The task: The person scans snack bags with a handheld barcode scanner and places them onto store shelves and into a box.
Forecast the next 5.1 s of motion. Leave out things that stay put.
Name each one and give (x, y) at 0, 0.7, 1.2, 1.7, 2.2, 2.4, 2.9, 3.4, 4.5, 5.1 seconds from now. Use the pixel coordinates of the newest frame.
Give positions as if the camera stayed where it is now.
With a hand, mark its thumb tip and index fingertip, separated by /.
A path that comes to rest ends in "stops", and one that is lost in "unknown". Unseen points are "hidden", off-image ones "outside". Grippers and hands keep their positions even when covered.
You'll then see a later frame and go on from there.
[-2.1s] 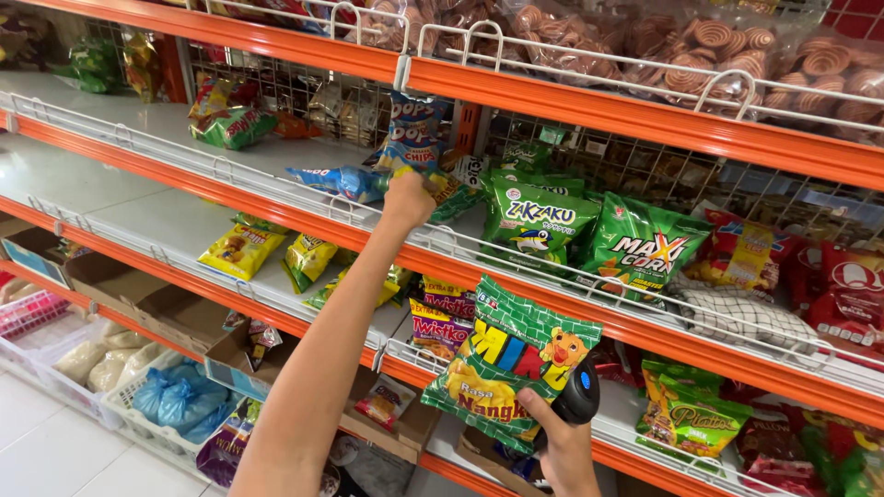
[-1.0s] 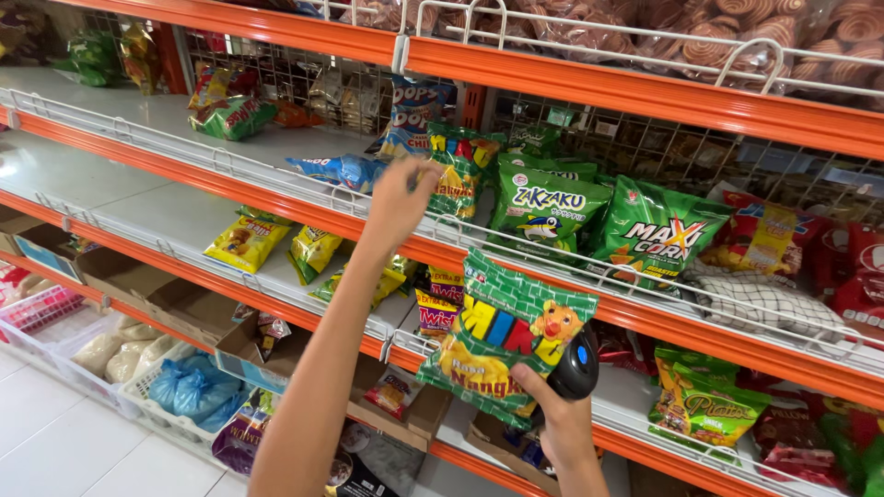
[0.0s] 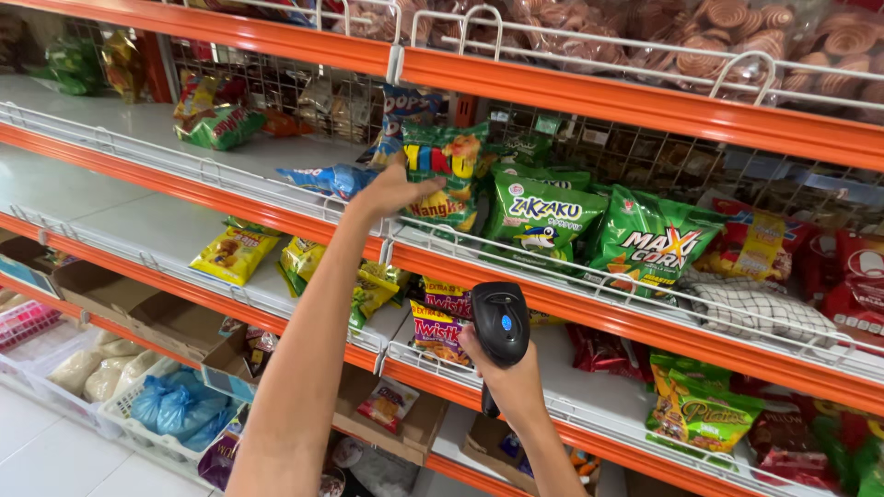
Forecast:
black handheld barcode scanner: (500, 323) (495, 326) (522, 325) (616, 419) outside outside outside outside outside outside
left hand: (449, 183)/(401, 144) (460, 181)/(407, 147) (463, 204)/(395, 158) (550, 394)/(548, 363) unknown
right hand: (462, 337)/(465, 334) (459, 342)/(460, 337) (484, 335)/(487, 334) (586, 392)/(603, 384) outside outside outside outside outside outside

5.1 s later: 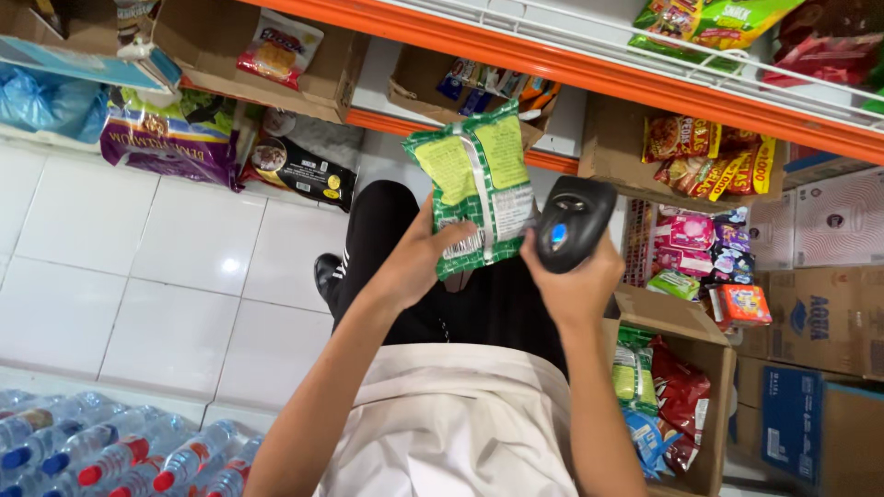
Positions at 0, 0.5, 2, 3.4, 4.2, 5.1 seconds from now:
black handheld barcode scanner: (572, 225) (531, 216) (550, 218) (557, 192) hidden hidden
green Miku snack bag: (474, 189) (481, 175) (482, 186) (483, 142) hidden hidden
left hand: (472, 227)/(465, 185) (492, 243)/(463, 187) (495, 235)/(494, 215) (478, 221)/(456, 148) unknown
right hand: (525, 236)/(561, 218) (496, 233)/(529, 208) (495, 246)/(507, 227) (478, 220)/(516, 165) outside unknown

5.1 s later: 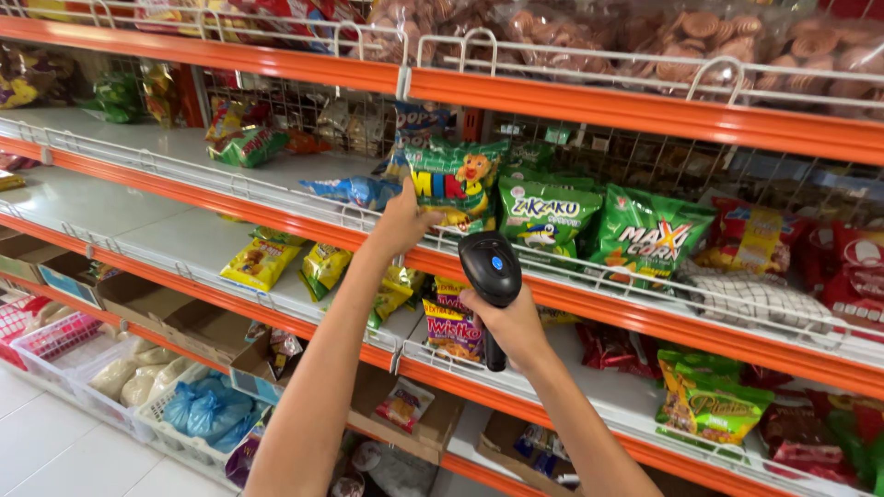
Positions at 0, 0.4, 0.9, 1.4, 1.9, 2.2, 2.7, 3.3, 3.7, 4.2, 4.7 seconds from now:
black handheld barcode scanner: (490, 268) (508, 318) outside outside outside outside outside outside outside outside outside
left hand: (440, 215)/(419, 180) (444, 229)/(397, 166) outside outside outside outside outside outside outside outside outside
right hand: (463, 296)/(469, 297) (480, 346)/(486, 347) outside outside outside outside outside outside outside outside outside

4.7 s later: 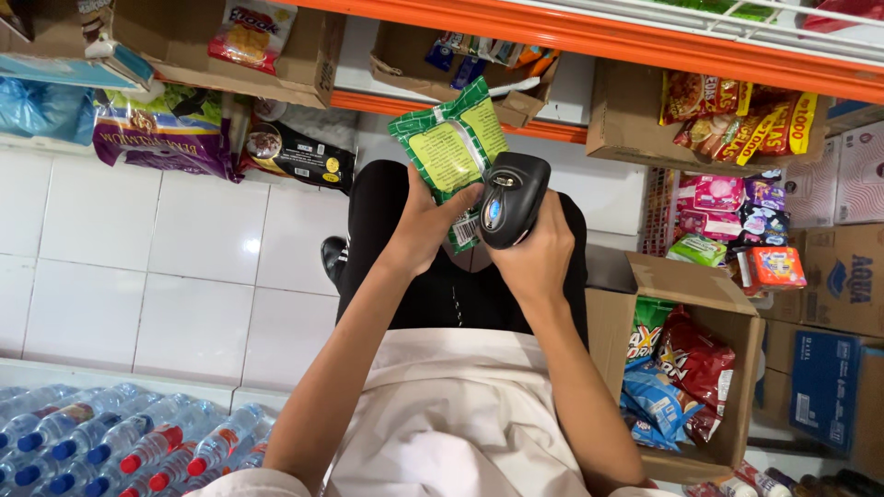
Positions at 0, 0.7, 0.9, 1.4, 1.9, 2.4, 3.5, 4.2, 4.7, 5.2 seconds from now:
black handheld barcode scanner: (510, 200) (506, 209) (507, 209) (531, 197) (533, 196) (528, 207) (544, 201) (462, 284) (566, 178) (466, 3)
green Miku snack bag: (452, 155) (451, 157) (457, 158) (452, 167) (455, 167) (468, 158) (479, 162) (468, 148) (492, 148) (370, 16)
left hand: (476, 190)/(446, 151) (476, 197)/(445, 161) (477, 202)/(448, 165) (472, 200)/(443, 161) (477, 205)/(446, 159) (482, 212)/(449, 150) (479, 210)/(495, 202) (482, 192)/(489, 181) (487, 216)/(450, 144) (352, 108)/outside
right hand: (479, 216)/(519, 188) (483, 218)/(509, 196) (483, 212)/(510, 190) (488, 216)/(524, 193) (486, 212)/(526, 192) (486, 219)/(522, 196) (493, 214)/(530, 201) (430, 315)/(442, 327) (500, 209)/(523, 175) (418, 75)/outside

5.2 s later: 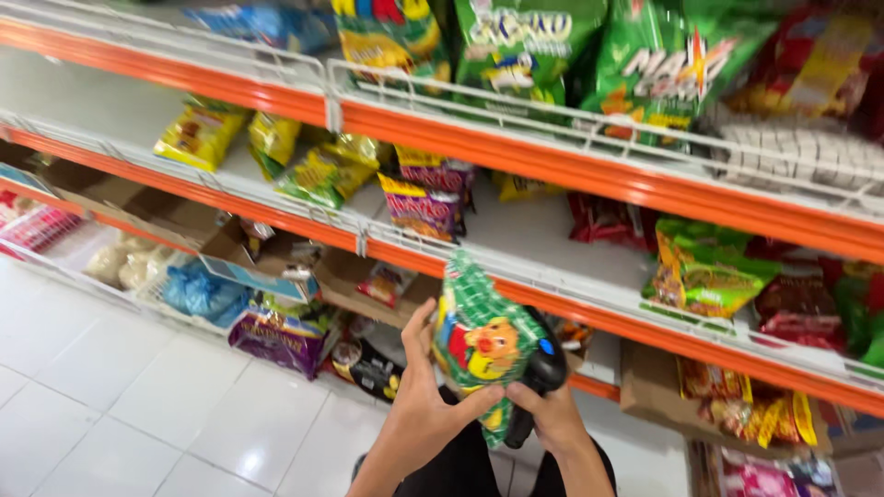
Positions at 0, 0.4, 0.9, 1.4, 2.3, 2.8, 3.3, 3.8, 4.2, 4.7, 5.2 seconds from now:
black handheld barcode scanner: (543, 353) (495, 242) (465, 242) (485, 244) outside outside outside outside outside outside outside
green Miku snack bag: (482, 342) (309, 75) outside outside hidden hidden hidden hidden hidden hidden hidden
left hand: (499, 403)/(439, 308) (416, 136)/(268, 75) (445, 19)/outside (456, 59)/outside outside outside outside outside outside outside outside
right hand: (511, 384)/(518, 344) (454, 270)/(459, 245) (431, 267)/(433, 250) (449, 269)/(452, 252) outside outside outside outside outside outside outside

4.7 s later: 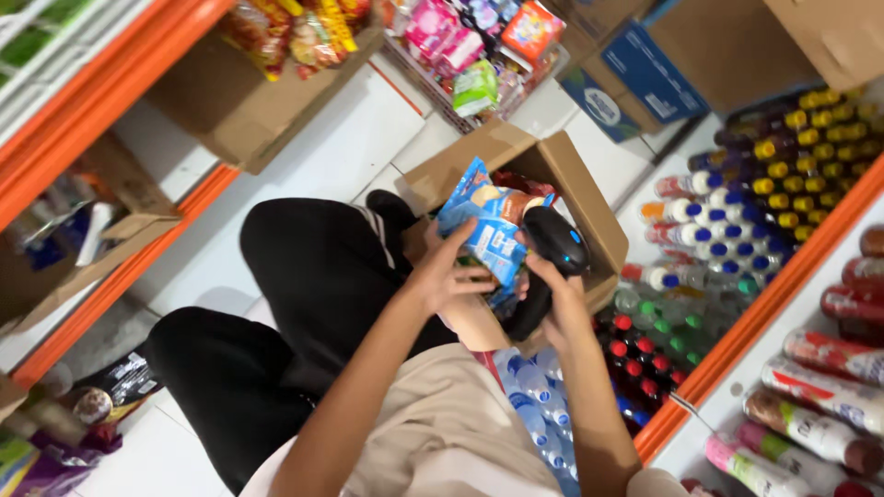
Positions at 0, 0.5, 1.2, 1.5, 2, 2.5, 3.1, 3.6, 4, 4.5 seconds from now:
black handheld barcode scanner: (555, 240) (399, 268) (297, 379) (271, 349) (258, 316) (217, 333) (43, 423) outside hidden hidden
blue Oops cassava chips bag: (486, 225) (110, 348) outside outside outside outside outside hidden hidden hidden
left hand: (474, 233)/(448, 224) (277, 293)/(255, 256) (199, 347)/(183, 310) (217, 361)/(181, 323) (148, 413)/(129, 356) (43, 444)/(26, 390) outside outside unknown
right hand: (527, 261)/(523, 241) (378, 308)/(383, 284) (292, 422)/(291, 385) (251, 398)/(259, 358) (237, 384)/(242, 337) (210, 399)/(192, 339) outside outside unknown

